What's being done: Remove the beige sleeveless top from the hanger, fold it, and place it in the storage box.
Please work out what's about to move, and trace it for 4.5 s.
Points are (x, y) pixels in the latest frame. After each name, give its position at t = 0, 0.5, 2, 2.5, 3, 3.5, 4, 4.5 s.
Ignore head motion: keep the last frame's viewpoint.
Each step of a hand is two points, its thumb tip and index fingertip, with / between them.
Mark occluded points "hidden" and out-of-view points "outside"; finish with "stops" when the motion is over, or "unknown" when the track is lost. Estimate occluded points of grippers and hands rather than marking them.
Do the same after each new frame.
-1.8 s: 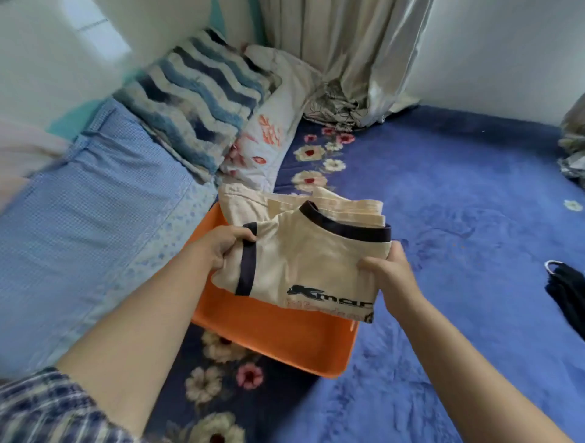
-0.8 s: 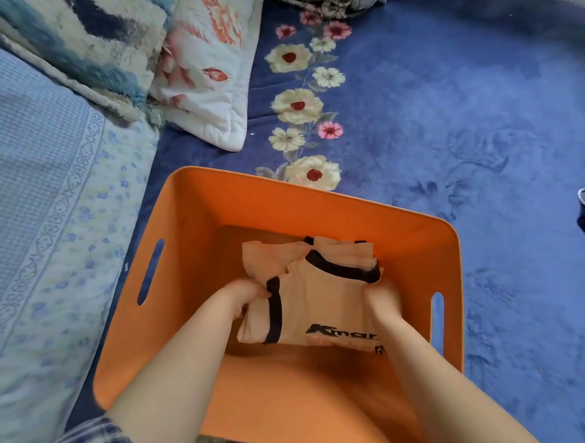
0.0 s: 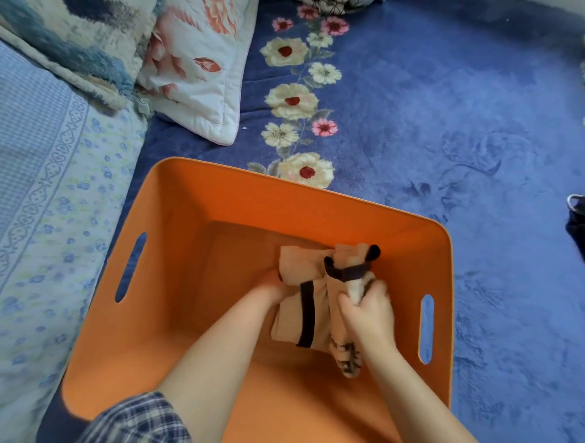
beige top with black trim: (324, 303) (310, 298) (310, 297) (315, 312) (306, 295) (294, 291) stops
left hand: (298, 283)/(285, 279) (282, 289)/(269, 289) (293, 290)/(292, 276) (301, 294)/(314, 290) (273, 283)/(258, 274) (242, 283)/(244, 292) (244, 277)/(246, 285) (284, 286)/(281, 270)
right hand: (342, 289)/(357, 282) (330, 287)/(342, 284) (341, 294)/(339, 281) (379, 279)/(361, 286) (350, 285)/(350, 275) (323, 291)/(333, 264) (338, 278)/(349, 249) (311, 301)/(329, 267)

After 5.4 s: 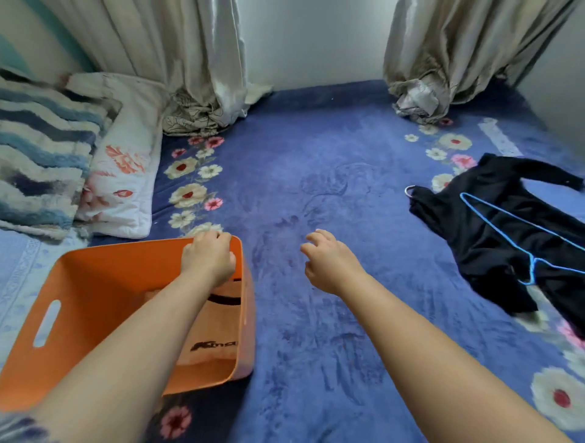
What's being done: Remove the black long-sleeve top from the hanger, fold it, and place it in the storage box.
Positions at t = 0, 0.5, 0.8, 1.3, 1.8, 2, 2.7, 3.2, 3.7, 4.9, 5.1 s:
black long-sleeve turtleneck top: (516, 228) (516, 228) (516, 228) (516, 228) (516, 228) (516, 228) (449, 239) (425, 258) (420, 280) (448, 313) (445, 291)
blue wire hanger: (535, 239) (535, 239) (535, 239) (535, 239) (557, 244) outside outside outside outside stops
pink wire hanger: (409, 190) (409, 190) (409, 190) (409, 190) (409, 190) (409, 190) (410, 189) (407, 189) (399, 191) (426, 184) (463, 142)
left hand: (227, 245)/(226, 234) (455, 232)/(442, 220) (510, 231)/(495, 221) (512, 268)/(489, 252) (510, 271)/(504, 258) (556, 292)/(551, 262) (527, 278)/(514, 280) (482, 293)/(468, 296) (462, 249)/(447, 231) (459, 235)/(450, 228) (495, 200)/(479, 196)
right hand: (310, 255)/(307, 248) (570, 257)/(550, 254) outside outside outside outside outside outside (494, 237)/(503, 231) (493, 220)/(502, 219) (536, 195)/(527, 183)

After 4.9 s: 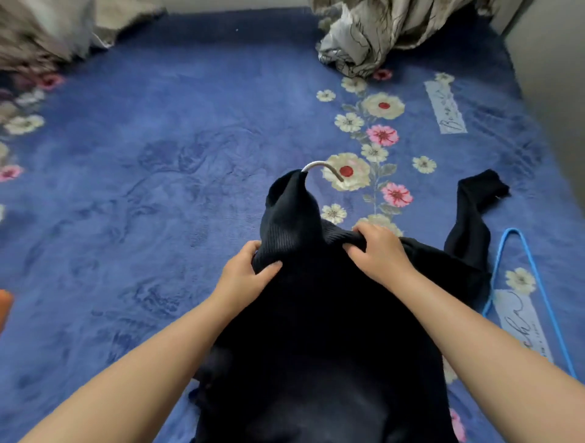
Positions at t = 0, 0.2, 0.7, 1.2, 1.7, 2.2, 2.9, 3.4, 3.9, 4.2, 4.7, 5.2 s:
black long-sleeve turtleneck top: (324, 338) (309, 343) hidden hidden hidden hidden hidden hidden hidden hidden hidden outside
pink wire hanger: (315, 167) (350, 104) outside hidden hidden hidden hidden hidden hidden hidden hidden outside
left hand: (279, 261)/(272, 248) (265, 226)/(251, 213) unknown
right hand: (345, 240)/(356, 240) (358, 219)/(358, 193) unknown

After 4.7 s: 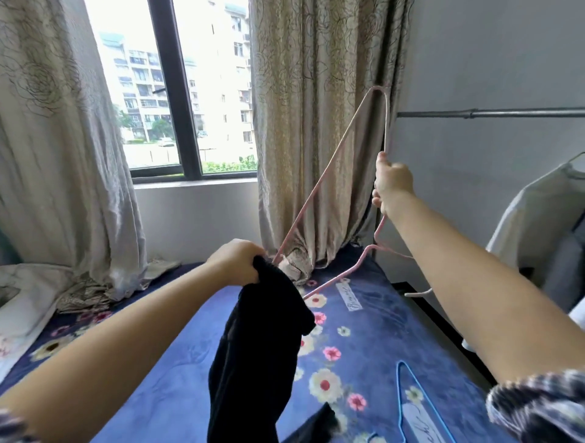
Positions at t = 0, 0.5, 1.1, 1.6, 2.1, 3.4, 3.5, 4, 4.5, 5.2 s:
black long-sleeve turtleneck top: (256, 361) (246, 412) (308, 429) (310, 420) (295, 401) (195, 415) (212, 410) (137, 440) outside outside
pink wire hanger: (352, 215) (416, 268) outside outside outside stops
left hand: (255, 270)/(256, 269) (259, 290)/(261, 290) (312, 396)/(303, 395) (299, 394)/(295, 390) (278, 397)/(281, 380) (179, 359)/(193, 349) (208, 404)/(220, 389) (179, 290)/(176, 302) outside/(39, 324) outside
right hand: (382, 150)/(379, 172) (453, 234)/(435, 247) (448, 414)/(444, 431) (399, 368)/(412, 381) (313, 438)/(303, 402) (228, 285)/(221, 266) (234, 278)/(227, 262) (238, 395)/(259, 376) (118, 428)/(110, 424) (128, 350)/(112, 363)

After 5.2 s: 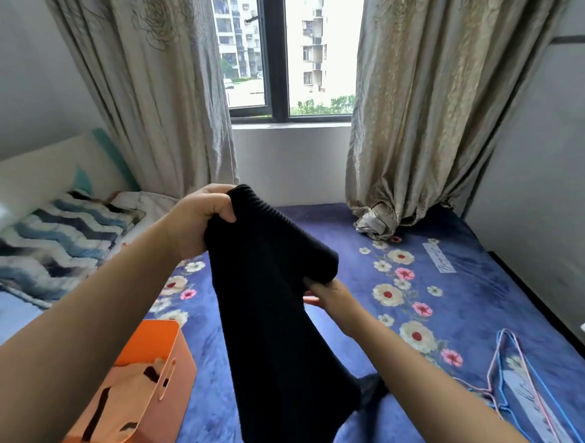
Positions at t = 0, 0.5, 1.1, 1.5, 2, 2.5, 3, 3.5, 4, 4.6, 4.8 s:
black long-sleeve turtleneck top: (279, 338) (285, 300) (314, 290) (313, 352) (341, 414) outside (325, 428) (332, 383) (331, 382) (334, 403) (334, 403)
left hand: (232, 231)/(247, 216) (240, 208)/(250, 194) (232, 196)/(246, 191) (238, 266)/(241, 260) (193, 320)/(223, 294) outside (249, 306)/(255, 309) (275, 286)/(277, 289) (285, 295)/(281, 291) (295, 329)/(286, 307) (287, 357)/(286, 330)
right hand: (302, 275)/(295, 283) (338, 224)/(330, 214) (395, 223)/(378, 212) (414, 265)/(411, 267) (486, 311)/(463, 293) outside (382, 301)/(393, 296) (366, 284)/(369, 284) (353, 298)/(358, 290) (352, 326)/(354, 315) (358, 367)/(363, 362)

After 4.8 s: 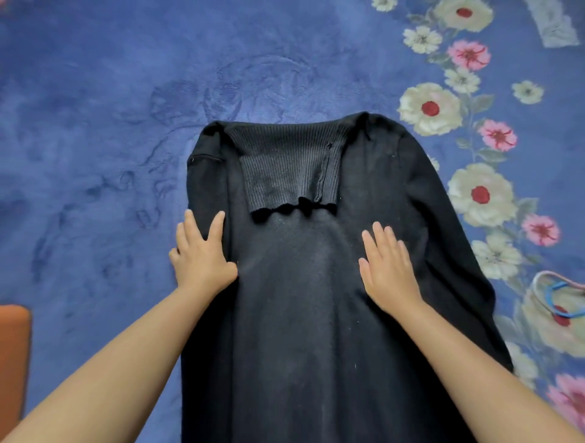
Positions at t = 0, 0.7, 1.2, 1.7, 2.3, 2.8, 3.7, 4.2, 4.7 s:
black long-sleeve turtleneck top: (315, 292) (314, 304) (311, 300) (323, 308) (309, 289) (312, 301) (300, 332) (305, 332) (298, 345)
left hand: (226, 262)/(218, 209) (310, 321)/(311, 280) (352, 299)/(335, 284) (353, 385)/(335, 298) (375, 289)/(366, 245) (236, 257)/(207, 241) (58, 294)/(77, 313) (95, 384)/(136, 315) (128, 232)/(136, 240)
right hand: (363, 264)/(370, 248) (532, 323)/(530, 318) (540, 280)/(555, 262) (453, 364)/(464, 381) outside/(573, 217) (373, 239)/(348, 222) (254, 344)/(250, 303) (242, 386)/(248, 371) (315, 343)/(308, 330)

